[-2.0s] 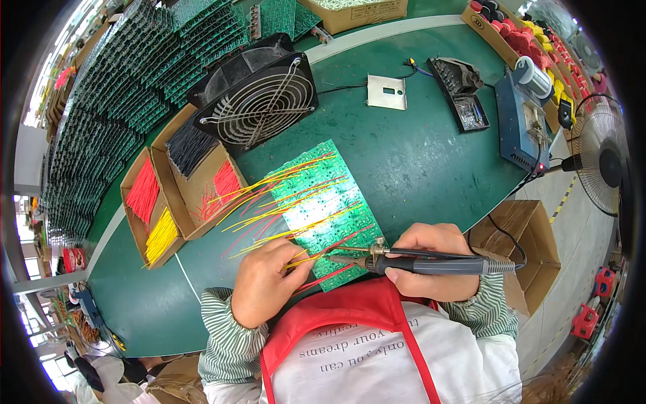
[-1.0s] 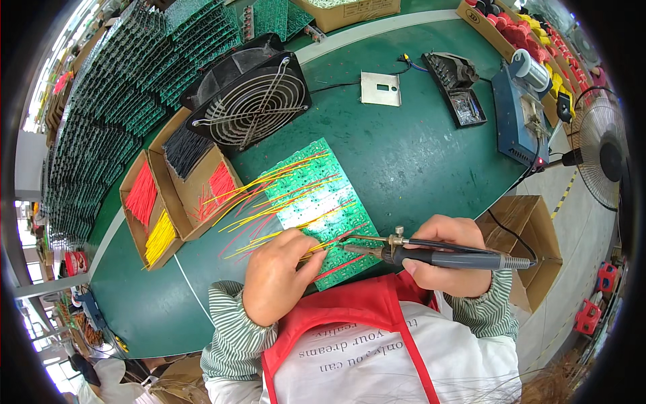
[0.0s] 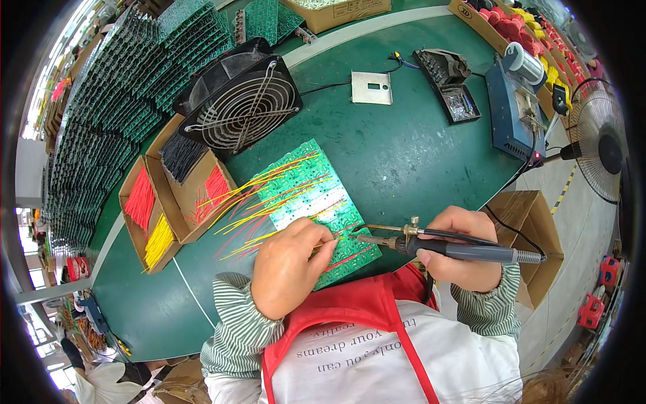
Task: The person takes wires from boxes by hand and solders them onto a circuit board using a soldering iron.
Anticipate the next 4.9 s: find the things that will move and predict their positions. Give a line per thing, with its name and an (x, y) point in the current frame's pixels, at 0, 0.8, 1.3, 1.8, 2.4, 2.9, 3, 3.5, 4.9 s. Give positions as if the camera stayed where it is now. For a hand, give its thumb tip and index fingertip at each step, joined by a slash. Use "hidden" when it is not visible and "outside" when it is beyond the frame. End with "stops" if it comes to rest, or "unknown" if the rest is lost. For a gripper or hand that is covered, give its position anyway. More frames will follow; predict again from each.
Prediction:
grey soldering iron with solder feeder: (459, 249) (473, 246) (469, 241) (471, 235) (453, 234) (448, 236) (450, 237) (457, 241) (460, 279)
small bunch of yellow wires: (319, 245) (335, 235) (346, 231) hidden hidden hidden hidden hidden hidden
left hand: (331, 245)/(326, 242) (330, 236)/(324, 233) (349, 236)/(344, 234) (291, 255)/(288, 253) (170, 232)/(166, 228) (165, 233)/(161, 230) (164, 233)/(160, 230) (156, 228)/(152, 226) (302, 290)/(297, 285)
right hand: (421, 255)/(430, 241) (436, 252)/(446, 237) (436, 245)/(443, 232) (435, 240)/(440, 227) (407, 242)/(415, 227) (406, 243)/(414, 226) (408, 244)/(416, 226) (419, 246)/(425, 230) (421, 285)/(431, 268)

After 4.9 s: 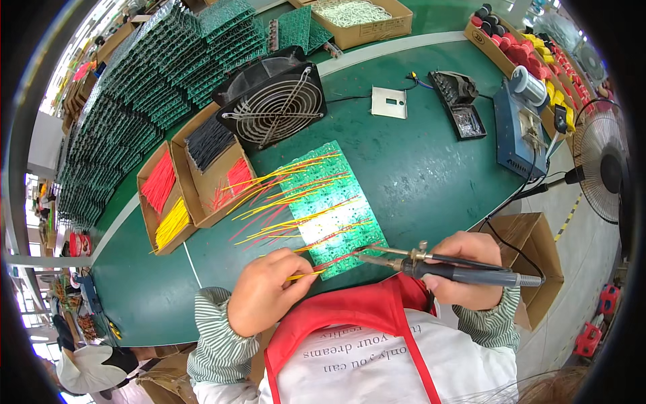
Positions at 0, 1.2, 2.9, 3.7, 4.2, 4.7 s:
grey soldering iron with solder feeder: (462, 273) (447, 274) (466, 264) (483, 262) (482, 261) (484, 252)
small bunch of yellow wires: (301, 276) (303, 275) (343, 262) (358, 255) (367, 250) (367, 248)
left hand: (310, 281)/(306, 275) (315, 275)/(310, 271) (355, 263)/(350, 260) (311, 244)/(311, 238) (370, 253)/(367, 249) (366, 256)/(363, 250)
right hand: (425, 278)/(435, 261) (413, 281)/(421, 267) (435, 269)/(443, 257) (452, 266)/(460, 252) (450, 265)/(459, 252) (452, 254)/(460, 241)

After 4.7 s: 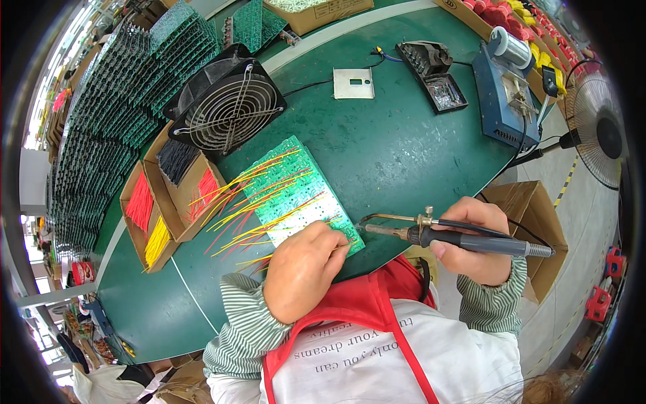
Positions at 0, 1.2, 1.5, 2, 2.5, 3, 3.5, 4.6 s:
grey soldering iron with solder feeder: (471, 241) (439, 188) (441, 190) (446, 197) (426, 191) (361, 174) (343, 167) (368, 157)
small bunch of black wires: hidden hidden hidden hidden (184, 174) (236, 194) (238, 192) (248, 183)
left hand: (342, 252)/(338, 246) (192, 158)/(186, 157) (188, 155)/(183, 155) (175, 167)/(175, 162) (178, 184)/(178, 184) (248, 195)/(241, 191) (250, 195)/(245, 193) (256, 186)/(252, 180)
right hand: (434, 246)/(443, 230) (392, 190)/(403, 181) (395, 193)/(405, 183) (400, 200)/(412, 190) (377, 197)/(386, 182) (315, 187)/(326, 172) (300, 181)/(312, 170) (323, 170)/(333, 160)

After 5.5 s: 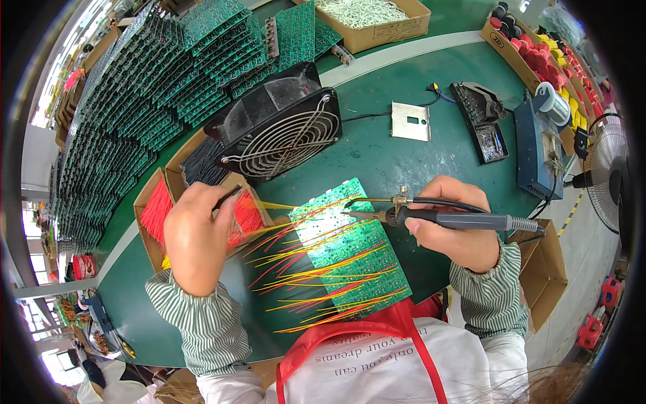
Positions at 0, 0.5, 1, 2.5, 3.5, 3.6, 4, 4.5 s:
grey soldering iron with solder feeder: (453, 219) (453, 215) (466, 216) (477, 213) (427, 252) (427, 252) (443, 254) (447, 247)
small bunch of black wires: (226, 198) (320, 210) (318, 209) (335, 201) (288, 255) (287, 255) (272, 255) (311, 245)
left hand: (242, 203)/(237, 197) (327, 215)/(319, 207) (324, 215)/(316, 207) (342, 206)/(336, 199) (303, 258)/(296, 252) (304, 258)/(296, 253) (284, 252)/(276, 247) (319, 250)/(311, 243)
right hand: (411, 227)/(418, 214) (412, 219)/(418, 210) (423, 221)/(430, 210) (436, 216)/(443, 207) (383, 261)/(394, 249) (384, 260)/(395, 249) (399, 261)/(410, 249) (406, 252)/(414, 241)

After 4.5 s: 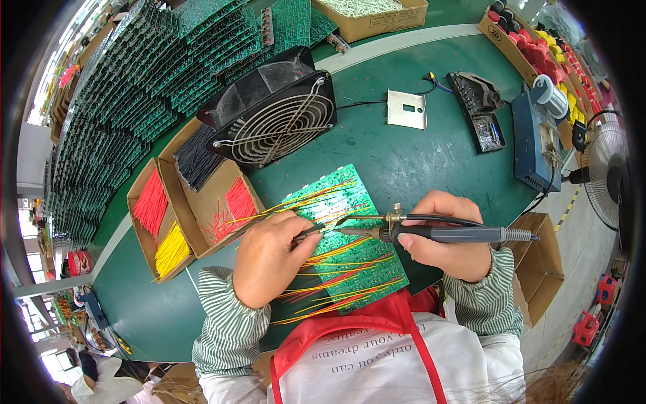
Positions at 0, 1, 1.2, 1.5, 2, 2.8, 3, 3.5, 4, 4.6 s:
grey soldering iron with solder feeder: (446, 234) (466, 228) (463, 227) (472, 228) (485, 226) (488, 228) (490, 238) (463, 265) (436, 267) (443, 264)
small bunch of black wires: (306, 233) (324, 226) (326, 224) (325, 225) (342, 215) (343, 216) (281, 210) (306, 273) (297, 267) (289, 270)
left hand: (314, 238)/(306, 231) (332, 230)/(325, 221) (333, 230)/(326, 221) (333, 230)/(325, 221) (340, 222)/(336, 212) (348, 223)/(343, 216) (291, 218)/(287, 212) (319, 275)/(314, 269) (312, 269)/(305, 265) (299, 266)/(294, 260)
right hand: (404, 239)/(412, 229) (423, 232)/(432, 222) (420, 232)/(429, 222) (427, 231)/(436, 221) (444, 228)/(451, 218) (448, 230)/(456, 220) (450, 240)/(459, 229) (422, 270)/(433, 257) (394, 276)/(404, 263) unknown

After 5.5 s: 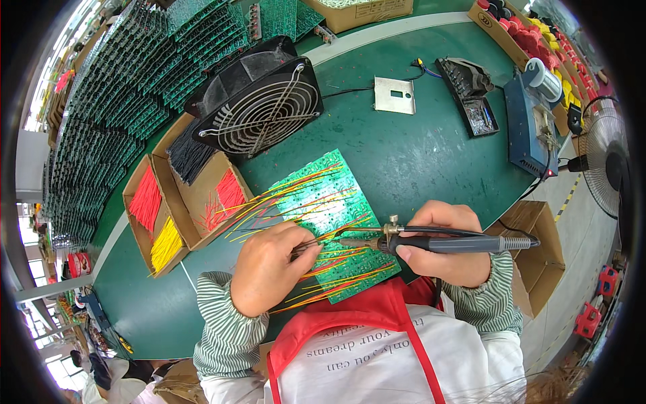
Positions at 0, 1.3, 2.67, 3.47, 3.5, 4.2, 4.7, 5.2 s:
grey soldering iron with solder feeder: (444, 243) (469, 240) (480, 235) (442, 279) (442, 279) (447, 278) (458, 273) (463, 270)
small bunch of black wires: (303, 247) (326, 237) (341, 231) (299, 283) (299, 283) (298, 283) (328, 269) (328, 268)
left hand: (316, 250)/(308, 244) (336, 240)/(329, 234) (355, 230)/(347, 226) (313, 281)/(309, 278) (313, 281)/(309, 278) (311, 281)/(307, 280) (333, 273)/(329, 268) (332, 272)/(328, 267)
right hand: (403, 251)/(414, 239) (426, 243)/(437, 232) (441, 237)/(450, 227) (403, 288)/(412, 274) (401, 287)/(410, 273) (406, 285)/(416, 270) (417, 279)/(428, 265) (421, 277)/(432, 263)

